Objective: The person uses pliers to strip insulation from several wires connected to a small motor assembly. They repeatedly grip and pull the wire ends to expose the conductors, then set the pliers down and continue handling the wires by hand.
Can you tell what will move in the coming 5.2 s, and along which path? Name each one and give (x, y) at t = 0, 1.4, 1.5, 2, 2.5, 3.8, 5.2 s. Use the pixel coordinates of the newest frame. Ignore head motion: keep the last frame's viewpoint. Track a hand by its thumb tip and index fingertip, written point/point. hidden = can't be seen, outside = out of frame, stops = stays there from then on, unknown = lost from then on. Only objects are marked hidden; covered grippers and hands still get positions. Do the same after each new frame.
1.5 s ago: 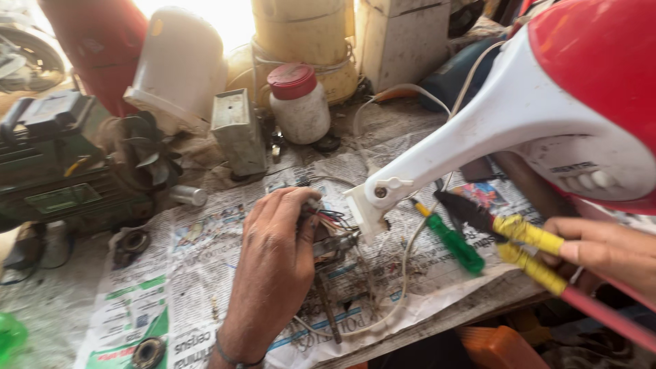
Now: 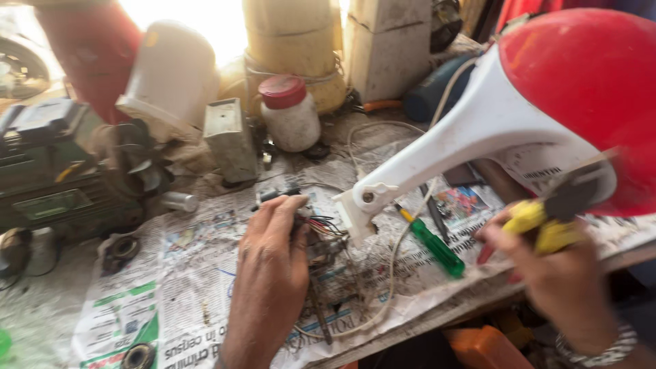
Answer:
pliers with red handles and yellow tape: (543, 220) (362, 166) (362, 165) (359, 166) (382, 184) (427, 242) (501, 228)
bundle of colored motor wires with white caps: (320, 222) (309, 226) (309, 226) (311, 228) (313, 232) (317, 236) (310, 226)
left hand: (301, 228)/(300, 201) (302, 230)/(300, 219) (301, 229)/(300, 220) (301, 226)/(298, 217) (304, 231)/(301, 223) (311, 243)/(317, 222) (299, 264)/(286, 207)
right hand: (494, 229)/(494, 219) (423, 140)/(394, 136) (422, 128)/(393, 132) (415, 122)/(400, 127) (441, 191)/(427, 175) (452, 290)/(454, 263) (525, 256)/(534, 246)

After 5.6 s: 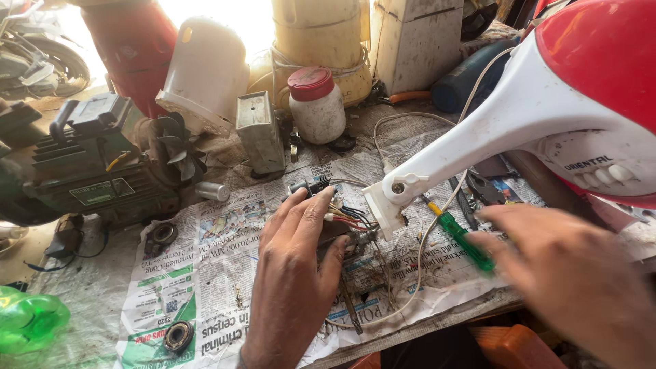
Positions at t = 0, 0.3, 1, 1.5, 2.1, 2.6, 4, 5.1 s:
bundle of colored motor wires with white caps: (346, 214) (346, 214) (340, 210) (324, 214) (345, 209) (337, 206) (340, 196) (350, 200)
left hand: (339, 242)/(323, 188) (333, 238)/(303, 178) (322, 227)/(300, 185) (308, 224)/(289, 193) (275, 214)/(269, 194) (321, 225)/(317, 205) (341, 210)/(307, 164) (347, 215)/(341, 202)
right hand: (475, 240)/(488, 215) (351, 230)/(348, 184) (366, 180)/(367, 175) (338, 215)/(338, 209) (345, 182)/(336, 144) (338, 204)/(351, 190) (365, 206)/(357, 157) (374, 207)/(354, 174)

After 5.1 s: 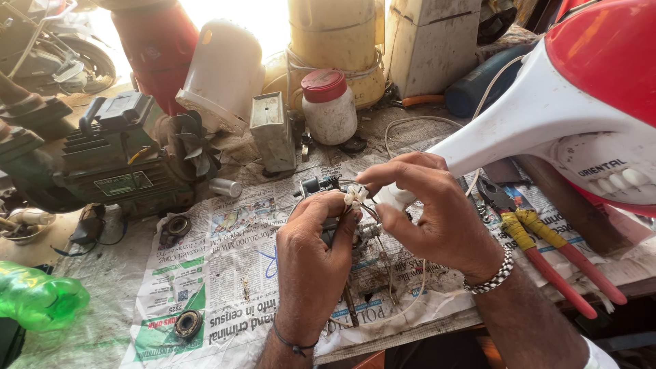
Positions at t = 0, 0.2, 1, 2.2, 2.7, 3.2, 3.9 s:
bundle of colored motor wires with white caps: (358, 201) (359, 206) (358, 219) (361, 212) (361, 207) (358, 202) (365, 205)
left hand: (354, 216)/(348, 202) (353, 215)/(348, 202) (347, 226)/(347, 214) (353, 222)/(353, 212) (351, 225)/(350, 215) (351, 220)/(351, 206) (357, 222)/(354, 207)
right hand: (381, 208)/(362, 174) (383, 198)/(353, 173) (383, 209)/(365, 195) (374, 198)/(376, 189) (385, 184)/(385, 178) (372, 214)/(347, 213) (381, 191)/(376, 182)

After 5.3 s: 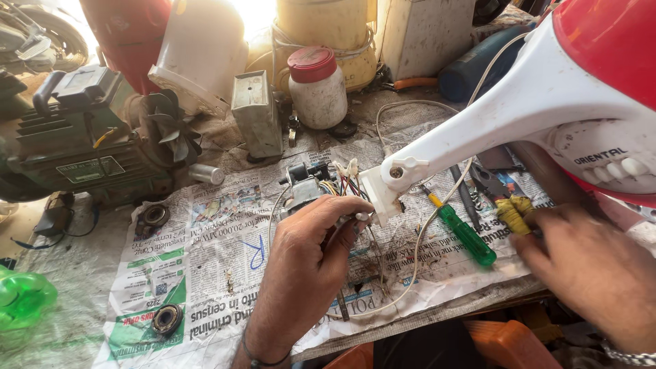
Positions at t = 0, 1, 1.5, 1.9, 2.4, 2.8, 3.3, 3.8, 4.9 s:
pliers with red handles and yellow tape: (517, 214) (442, 234) (448, 235) (449, 239) (451, 239) (450, 235) (451, 237) (452, 235) (451, 226)
left hand: (356, 225)/(370, 208) (356, 227)/(362, 210) (355, 234)/(366, 216) (356, 237)/(368, 218) (359, 236)/(369, 220) (360, 232)/(365, 216) (359, 234)/(364, 220) (366, 234)/(365, 218) (366, 220)/(368, 204)
right hand: (526, 240)/(548, 232) (461, 264)/(458, 245) (470, 256)/(462, 238) (469, 260)/(452, 234) (465, 259)/(452, 236) (463, 256)/(448, 231) (462, 258)/(449, 233) (465, 258)/(454, 233) (457, 264)/(454, 236)

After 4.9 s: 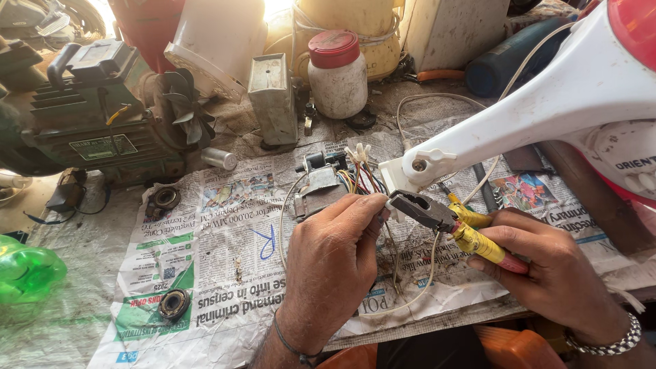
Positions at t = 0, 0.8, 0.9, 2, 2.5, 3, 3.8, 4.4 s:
pliers with red handles and yellow tape: (472, 229) (473, 221) (478, 223) (473, 237) (505, 213) (541, 215) (530, 221) (500, 222)
left hand: (384, 216)/(387, 200) (376, 219)/(386, 203) (375, 221)/(388, 204) (366, 231)/(392, 211) (369, 215)/(383, 189) (364, 199)/(369, 202) (368, 210)/(353, 155) (377, 206)/(376, 181)
right hand: (474, 268)/(473, 239) (485, 256)/(480, 229) (491, 256)/(486, 229) (488, 271)/(480, 242) (497, 253)/(497, 225) (544, 257)/(546, 225) (531, 264)/(537, 232) (507, 265)/(516, 233)

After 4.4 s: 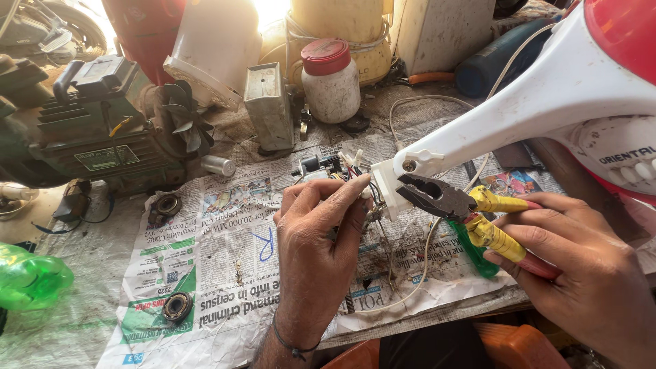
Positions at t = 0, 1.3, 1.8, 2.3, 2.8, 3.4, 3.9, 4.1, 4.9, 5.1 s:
pliers with red handles and yellow tape: (491, 217) (463, 229) (463, 233) (463, 230) (459, 231) (461, 225) (472, 218) (465, 221) (481, 219) (490, 216)
left hand: (370, 205)/(367, 181) (371, 215)/(372, 201) (374, 220)/(376, 206) (382, 218)/(377, 205) (380, 220)/(382, 212) (380, 218)/(381, 206) (372, 215)/(380, 206) (374, 214)/(380, 204) (374, 211)/(377, 197) (373, 209)/(376, 198)
right hand: (500, 259)/(506, 228) (478, 258)/(463, 226) (481, 258)/(458, 227) (484, 257)/(462, 227) (483, 270)/(460, 235) (482, 266)/(469, 231) (477, 253)/(472, 225) (479, 255)/(469, 227) (494, 252)/(487, 221) (504, 247)/(508, 223)

